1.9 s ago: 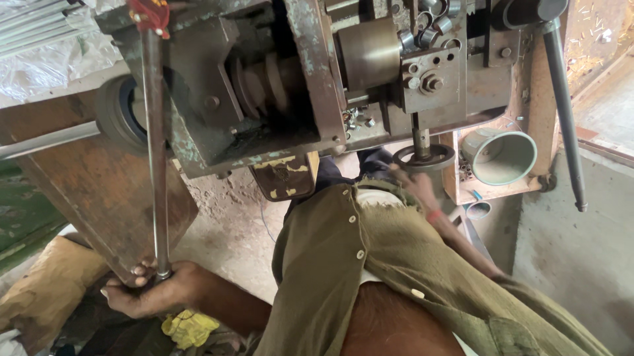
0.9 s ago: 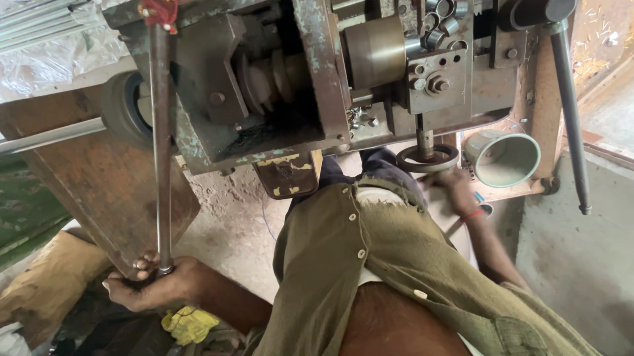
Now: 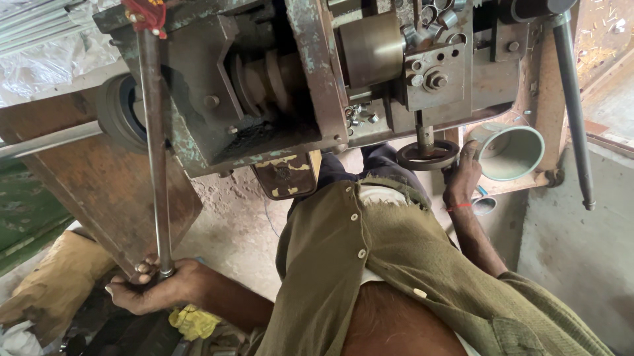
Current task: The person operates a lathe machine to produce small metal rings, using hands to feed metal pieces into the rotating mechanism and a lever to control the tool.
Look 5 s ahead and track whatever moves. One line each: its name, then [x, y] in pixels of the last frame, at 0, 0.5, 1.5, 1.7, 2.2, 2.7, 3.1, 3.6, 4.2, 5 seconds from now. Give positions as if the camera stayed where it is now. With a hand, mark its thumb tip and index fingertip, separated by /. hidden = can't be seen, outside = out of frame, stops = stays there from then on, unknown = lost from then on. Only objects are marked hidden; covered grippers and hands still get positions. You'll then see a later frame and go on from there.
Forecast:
left hand: [109, 291]/[129, 284] [107, 291]/[127, 278] [106, 292]/[123, 281] [106, 293]/[122, 281] [109, 291]/[123, 280] [111, 291]/[124, 277] [118, 291]/[133, 279] [108, 289]/[124, 278] [105, 289]/[124, 280] [119, 290]/[118, 273]
right hand: [478, 141]/[450, 149] [445, 158]/[440, 156] [403, 164]/[403, 158] [447, 154]/[425, 162] [476, 143]/[449, 160] [443, 160]/[437, 162] [420, 158]/[416, 157] [432, 160]/[430, 150] [471, 145]/[444, 147] [451, 166]/[442, 168]

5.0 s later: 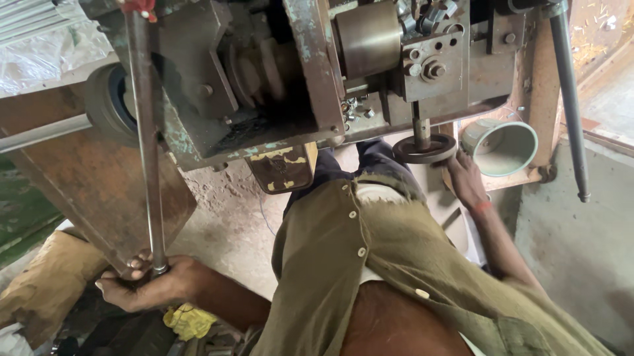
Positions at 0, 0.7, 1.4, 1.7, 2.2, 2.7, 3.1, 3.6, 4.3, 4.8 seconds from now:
left hand: [111, 291]/[111, 274] [99, 290]/[114, 279] [100, 289]/[117, 280] [99, 292]/[117, 282] [102, 290]/[116, 276] [118, 292]/[124, 275] [104, 293]/[116, 280] [100, 293]/[116, 282] [102, 293]/[117, 279] [125, 293]/[119, 275]
right hand: [448, 163]/[438, 165] [417, 170]/[413, 160] [472, 139]/[444, 139] [473, 137]/[442, 157] [435, 148]/[432, 159] [422, 157]/[417, 153] [435, 155]/[432, 151] [469, 142]/[440, 144] [395, 154]/[396, 149] [412, 158]/[414, 148]

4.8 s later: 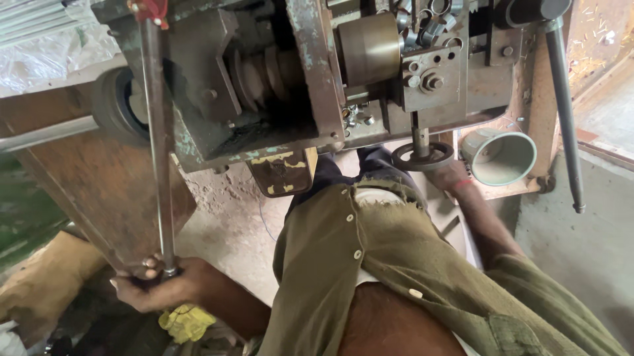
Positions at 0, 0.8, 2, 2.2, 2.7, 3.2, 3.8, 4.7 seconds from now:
left hand: [125, 291]/[119, 274] [100, 290]/[120, 279] [103, 293]/[109, 274] [108, 291]/[119, 274] [103, 290]/[115, 275] [97, 290]/[115, 276] [99, 291]/[114, 278] [121, 291]/[112, 290]
right hand: [410, 163]/[413, 153] [433, 161]/[420, 167] [438, 172]/[427, 177] [415, 176]/[405, 171] [434, 172]/[426, 168] [461, 149]/[435, 148] [468, 141]/[440, 165] [418, 158]/[413, 159]

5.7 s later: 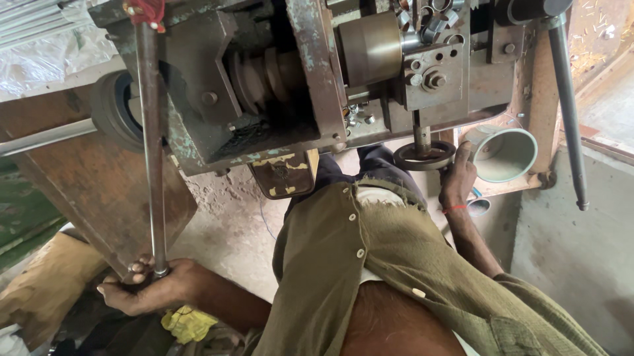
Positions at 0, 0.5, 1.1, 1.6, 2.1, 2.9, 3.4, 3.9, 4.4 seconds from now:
left hand: [101, 293]/[120, 278] [105, 293]/[118, 278] [118, 294]/[119, 276] [116, 290]/[113, 276] [105, 291]/[120, 275] [119, 282]/[95, 288] [135, 290]/[118, 278] [102, 289]/[120, 275] [97, 289]/[118, 279]
right hand: [471, 143]/[440, 155] [393, 159]/[391, 155] [425, 159]/[417, 155] [409, 161]/[407, 154] [470, 144]/[441, 147] [427, 158]/[428, 164] [423, 158]/[417, 155] [403, 164]/[404, 153] [468, 144]/[437, 148]

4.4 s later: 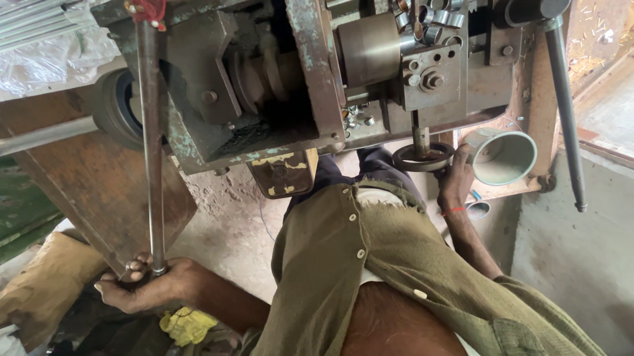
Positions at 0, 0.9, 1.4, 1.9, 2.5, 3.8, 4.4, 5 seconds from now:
left hand: [99, 288]/[120, 279] [116, 287]/[108, 277] [103, 289]/[112, 273] [108, 294]/[110, 273] [105, 289]/[122, 277] [118, 294]/[114, 276] [104, 292]/[118, 274] [140, 258]/[112, 282]
right hand: [470, 147]/[438, 151] [414, 180]/[408, 183] [411, 179]/[408, 176] [438, 158]/[422, 168] [455, 151]/[433, 162] [420, 161]/[416, 155] [468, 147]/[440, 147] [396, 158]/[399, 155]

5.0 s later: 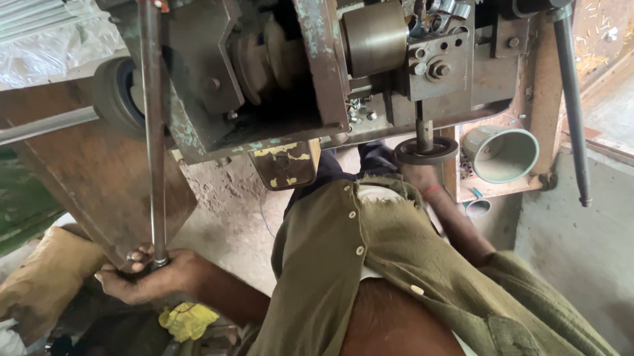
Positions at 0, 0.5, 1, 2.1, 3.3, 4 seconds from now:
left hand: [139, 252]/[110, 275] [137, 261]/[111, 272] [105, 288]/[110, 271] [110, 287]/[110, 271] [118, 283]/[114, 271] [112, 284]/[115, 269]
right hand: [397, 152]/[400, 149] [422, 156]/[411, 152] [427, 157]/[424, 146] [427, 156]/[421, 166] [416, 157]/[414, 147] [472, 142]/[443, 153]

